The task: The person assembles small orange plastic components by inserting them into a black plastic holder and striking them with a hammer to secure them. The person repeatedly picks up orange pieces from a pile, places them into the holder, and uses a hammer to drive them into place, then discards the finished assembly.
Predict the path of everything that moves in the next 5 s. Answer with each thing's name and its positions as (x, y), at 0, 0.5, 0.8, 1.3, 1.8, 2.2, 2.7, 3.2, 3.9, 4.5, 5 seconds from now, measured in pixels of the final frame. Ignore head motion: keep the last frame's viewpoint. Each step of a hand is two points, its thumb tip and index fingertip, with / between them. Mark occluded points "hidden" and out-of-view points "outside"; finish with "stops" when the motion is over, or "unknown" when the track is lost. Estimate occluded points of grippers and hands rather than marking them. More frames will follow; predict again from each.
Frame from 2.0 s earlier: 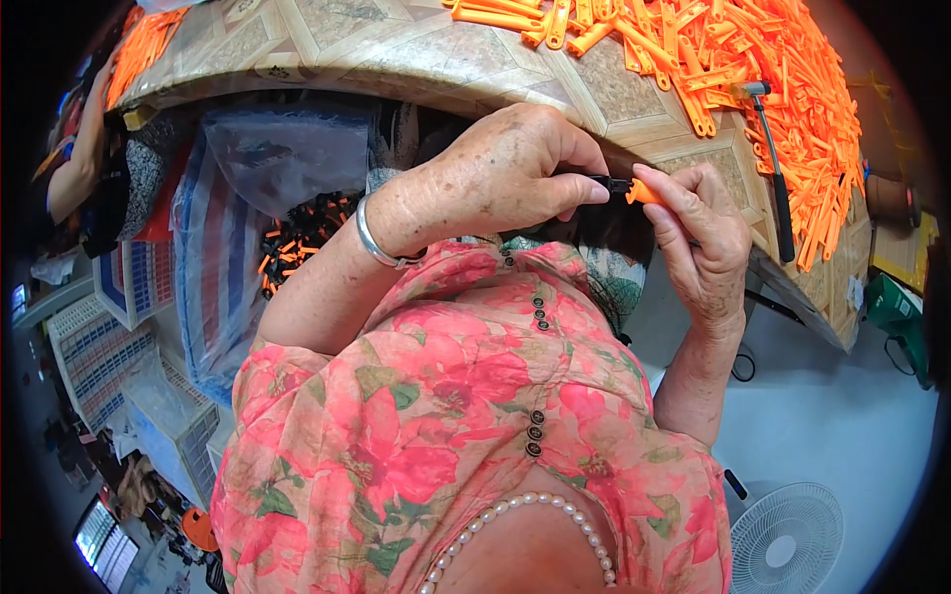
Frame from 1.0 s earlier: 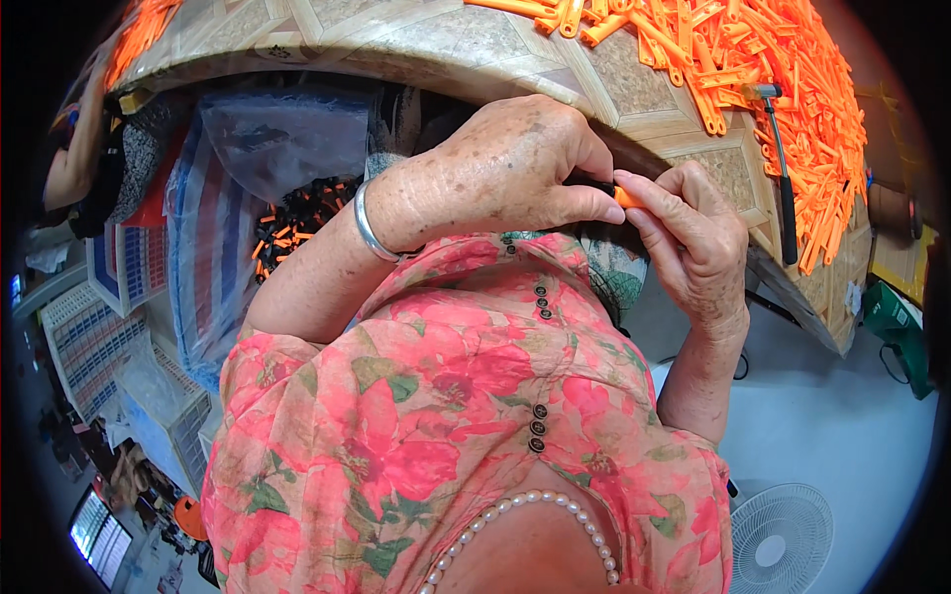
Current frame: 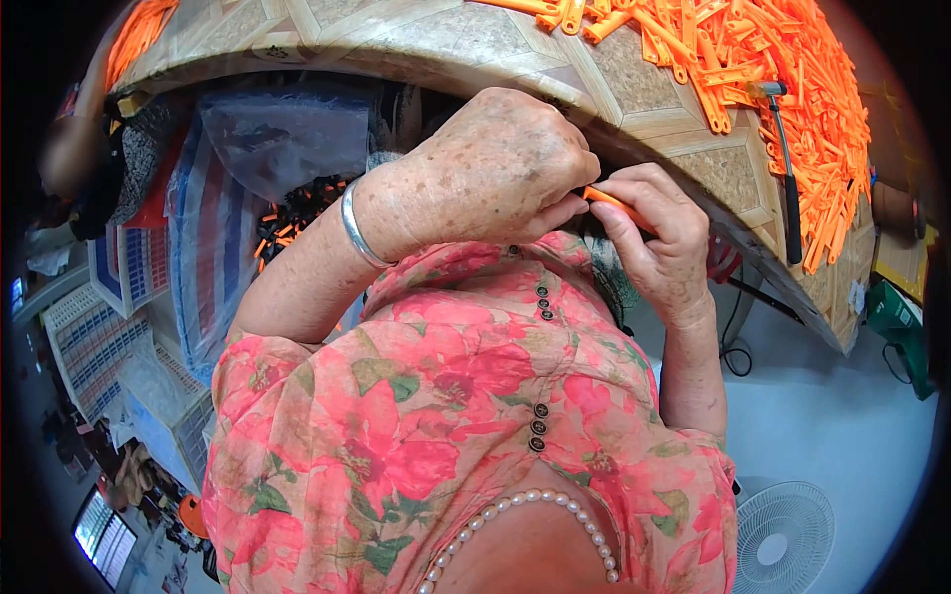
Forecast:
black plastic pasta server head: (576, 193) (599, 145) (612, 118) (548, 130) (567, 208) (547, 182) (559, 187) (565, 188) (567, 184) stops
orange plastic handle half: (618, 209) (597, 236) (656, 185) (645, 190) (653, 187) (616, 106) (618, 98) (619, 94) (616, 87) stops
small hammer with black grip: (788, 166) (788, 166) (788, 166) (788, 166) (788, 166) (785, 160) (728, 157) (667, 152) (676, 158) (682, 148) (671, 163)
left hand: (572, 202)/(556, 180) (541, 227)/(535, 203) (599, 136)/(619, 82) (557, 223)/(608, 160) (580, 216)/(616, 198) (574, 159)/(598, 141) (584, 156)/(607, 147) (589, 152)/(611, 147) (590, 145)/(609, 142) stops
right hand: (598, 204)/(604, 192) (588, 233)/(599, 232) (643, 173)/(660, 172) (652, 194)/(647, 191) (646, 198)/(645, 186) (776, 160)/(788, 153) (725, 174)/(720, 144) (683, 197)/(653, 131) (686, 198)/(680, 136) (687, 193)/(686, 127) (686, 203)/(683, 139)

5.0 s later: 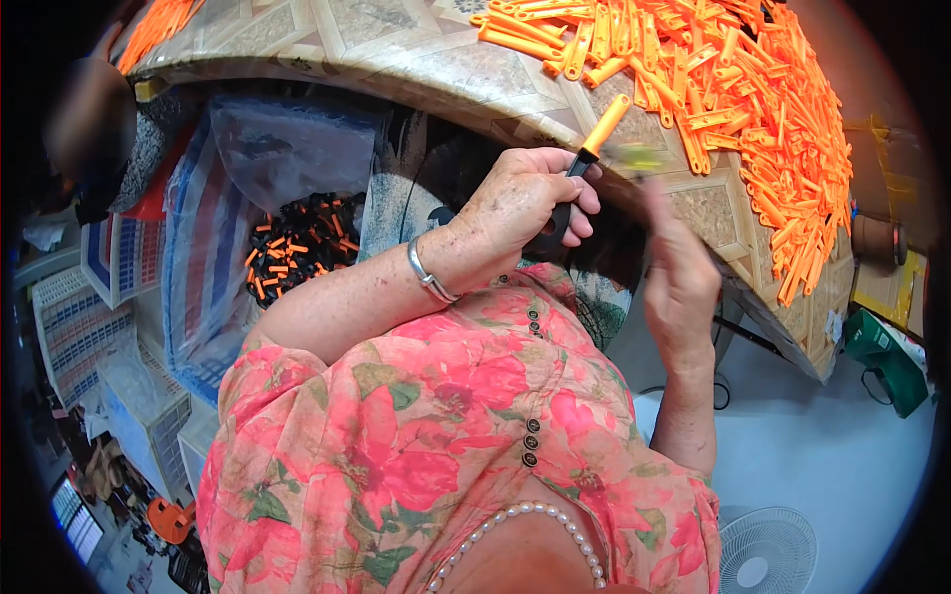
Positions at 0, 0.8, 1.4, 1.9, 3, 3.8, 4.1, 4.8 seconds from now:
black plastic pasta server head: (560, 214) (616, 190) (517, 55) (389, 71) (408, 77) (437, 73) (476, 80) (507, 98)
orange plastic handle half: (606, 125) (672, 206) (612, 122) (500, 68) (525, 98) (555, 112) (575, 142) hidden
small hammer with black grip: (654, 200) (766, 205) stops
orange plastic handle half: hidden hidden hidden hidden hidden (571, 97) (597, 131) (592, 162)
left hand: (579, 180)/(598, 179) (581, 189)/(617, 164) (533, 91)/(548, 82) (424, 66)/(455, 56) (447, 81)/(473, 71) (476, 82)/(506, 78) (518, 99)/(545, 99) (562, 136)/(577, 126)
right hand: (666, 238)/(666, 179) (722, 207)/(696, 166) (623, 147)/(613, 110) (531, 30)/outside (653, 37)/(658, 24) (596, 123)/(589, 83) (610, 155)/(610, 121) (596, 185)/(601, 145)

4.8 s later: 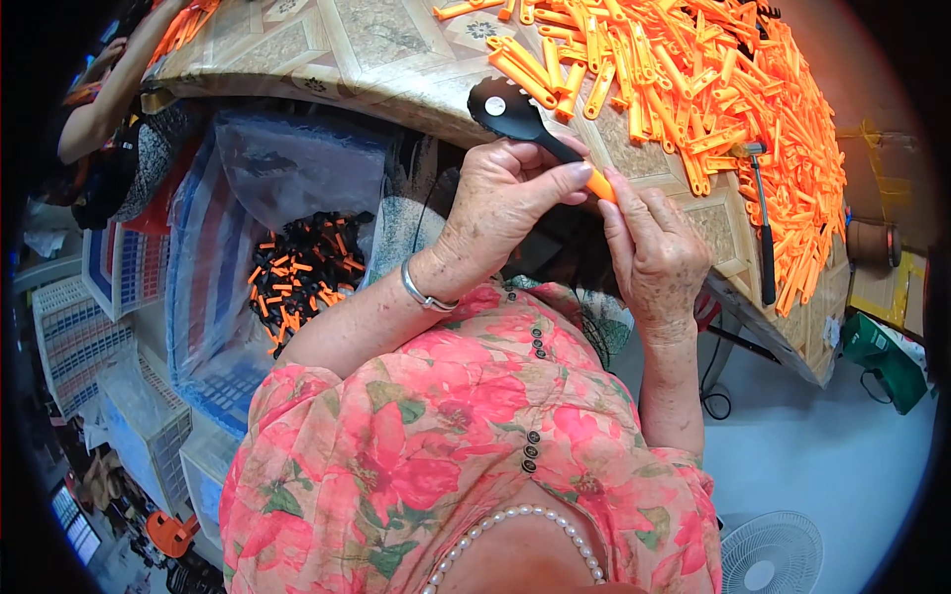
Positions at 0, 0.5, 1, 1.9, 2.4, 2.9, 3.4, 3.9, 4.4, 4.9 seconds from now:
black plastic pasta server head: (523, 123) (543, 130) (634, 177) (594, 151) (540, 138) (563, 168) (549, 168) (506, 295) (543, 291) (544, 236)
orange plastic handle half: hidden hidden hidden hidden hidden hidden hidden (620, 302) (628, 256) (614, 161)
orange plastic handle half: (602, 186) (617, 206) (663, 268) (657, 231) (617, 207) (642, 253) (618, 254) (623, 292) (628, 250) (611, 158)
left hand: (576, 162)/(588, 151) (595, 185)/(597, 167) (661, 254)/(667, 234) (637, 205)/(649, 205) (594, 196)/(608, 177) (620, 250)/(633, 222) (606, 248)/(617, 220) (590, 248)/(611, 280) (592, 269)/(617, 277) (581, 201)/(600, 197)
right hand: (605, 207)/(610, 169) (622, 225)/(624, 205) (663, 281)/(650, 270) (658, 253)/(676, 231) (619, 221)/(627, 190) (631, 264)/(634, 247) (614, 262)/(612, 257) (623, 294)/(636, 276) (654, 250)/(649, 220) (758, 210)/(773, 198)

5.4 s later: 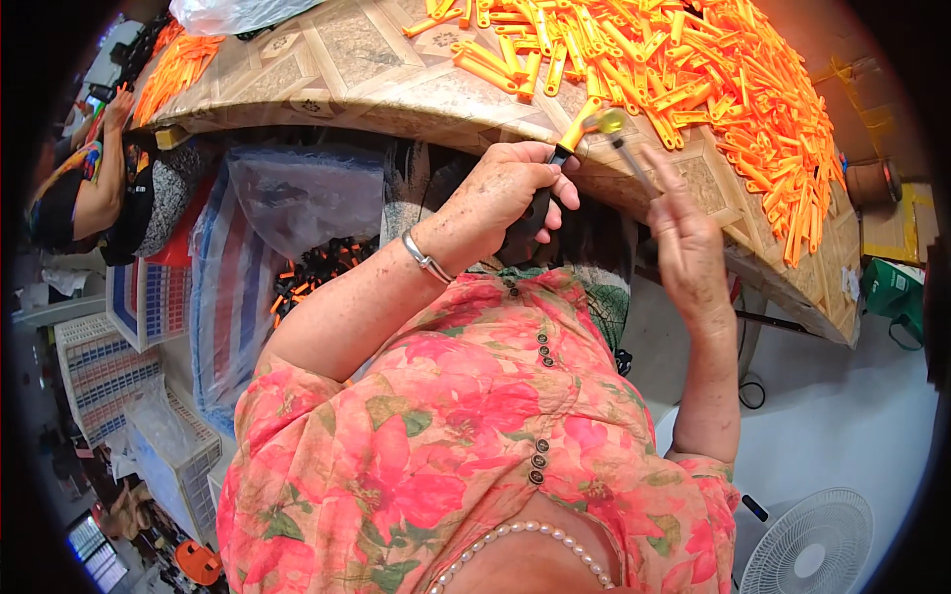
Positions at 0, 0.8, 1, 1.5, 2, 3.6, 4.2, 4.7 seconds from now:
black plastic pasta server head: (535, 212) (538, 214) (538, 214) (551, 146) (576, 169) hidden hidden hidden
orange plastic handle half: (580, 128) (574, 135) (579, 127) (594, 108) (612, 169) hidden hidden hidden
small hammer with black grip: (645, 178) (625, 170) (628, 154) (720, 121) (727, 140) stops
orange plastic handle half: (576, 125) (571, 133) (575, 126) (592, 104) (611, 161) hidden hidden hidden
left hand: (558, 165)/(575, 170) (561, 162)/(576, 169) (561, 163)/(576, 170) (542, 157)/(553, 143) (547, 182)/(568, 155) outside outside outside
right hand: (657, 201)/(645, 157) (640, 205)/(620, 145) (643, 189)/(632, 122) (717, 136)/(720, 93) (631, 177)/(625, 137) (642, 181)/(637, 160) stops

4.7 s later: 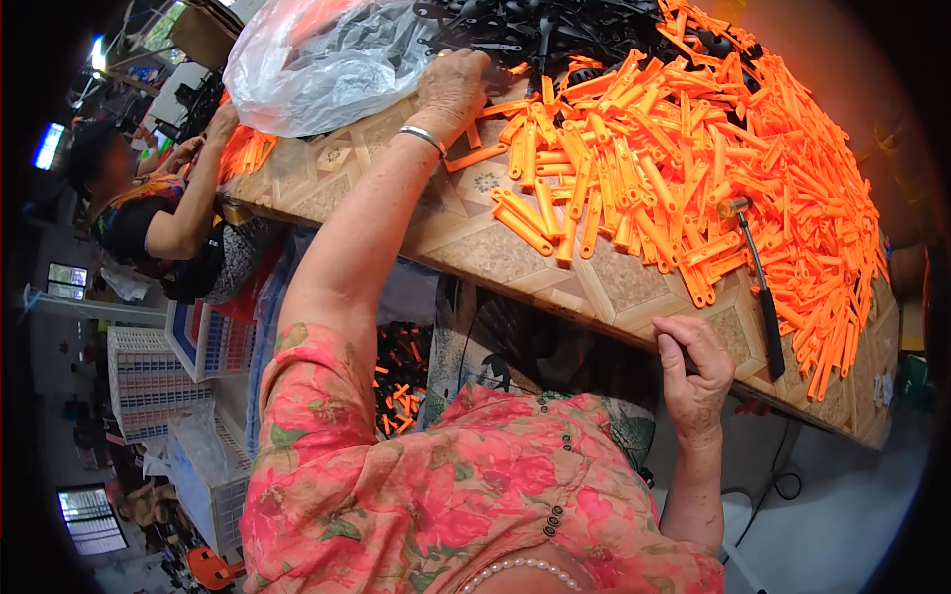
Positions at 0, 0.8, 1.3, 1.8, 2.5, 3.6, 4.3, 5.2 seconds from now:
black plastic pasta server head: hidden hidden (452, 167) (448, 148) (481, 245) (506, 274) (519, 266) (532, 284)
black plastic pasta server head: hidden hidden (507, 180) (537, 148) stops
orange plastic handle half: hidden hidden hidden hidden hidden hidden (570, 322) (616, 334)
left hand: (482, 83)/(485, 65) (450, 37)/(451, 22) (451, 168)/(466, 154) (447, 146)/(447, 129) (483, 253)/(475, 222) (500, 252)/(536, 245) (513, 246)/(550, 235) (561, 315)/(579, 304)
right hand: (662, 337)/(660, 324) (664, 332)/(660, 319) (634, 303)/(626, 289) (558, 228)/(570, 180) (526, 265)/(510, 239) (664, 153)/(670, 136) (560, 333)/(560, 328) (610, 350)/(606, 328)

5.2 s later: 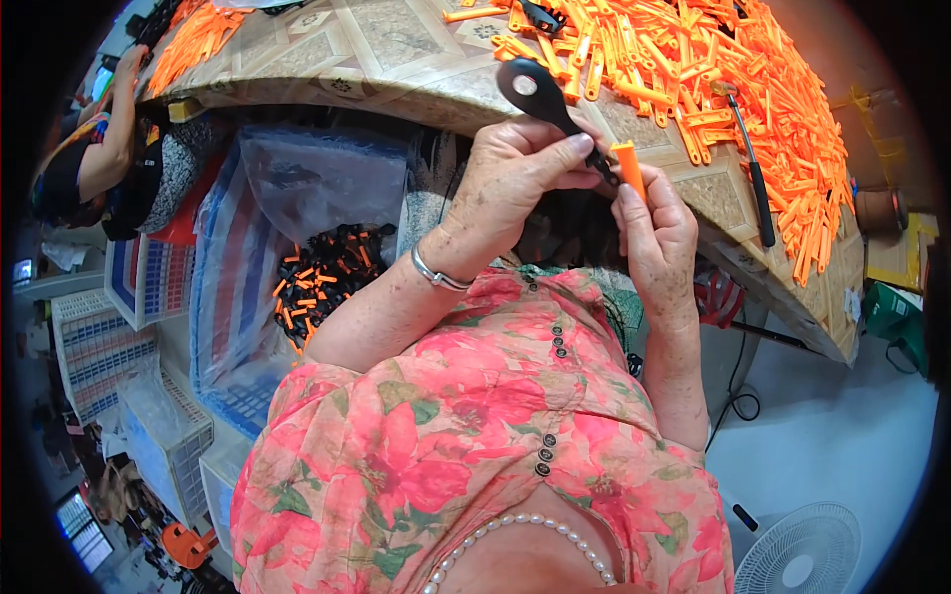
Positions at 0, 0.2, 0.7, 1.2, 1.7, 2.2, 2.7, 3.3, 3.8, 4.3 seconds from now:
black plastic pasta server head: (548, 108) (540, 105) (544, 113) (547, 120) (557, 107) (575, 112) (567, 117) (570, 120) (546, 211) (583, 249)
orange plastic handle half: (630, 172) (629, 184) (622, 182) (616, 187) (648, 215) (632, 216) (625, 204) (629, 205) (645, 253) (600, 247)
left hand: (582, 138)/(595, 135) (578, 133)/(590, 127) (595, 154)/(606, 138) (602, 166)/(608, 151) (618, 204)/(617, 155) (618, 221)/(625, 180) (602, 195)/(613, 167) (616, 213)/(627, 180) (569, 137)/(617, 199) (578, 265)/(583, 263)
right hand: (625, 187)/(617, 167) (631, 196)/(629, 156) (624, 197)/(630, 171) (620, 201)/(625, 176) (638, 217)/(653, 203) (624, 220)/(636, 224) (624, 208)/(625, 208) (626, 210)/(626, 206) (637, 257)/(654, 249) (609, 278)/(610, 251)

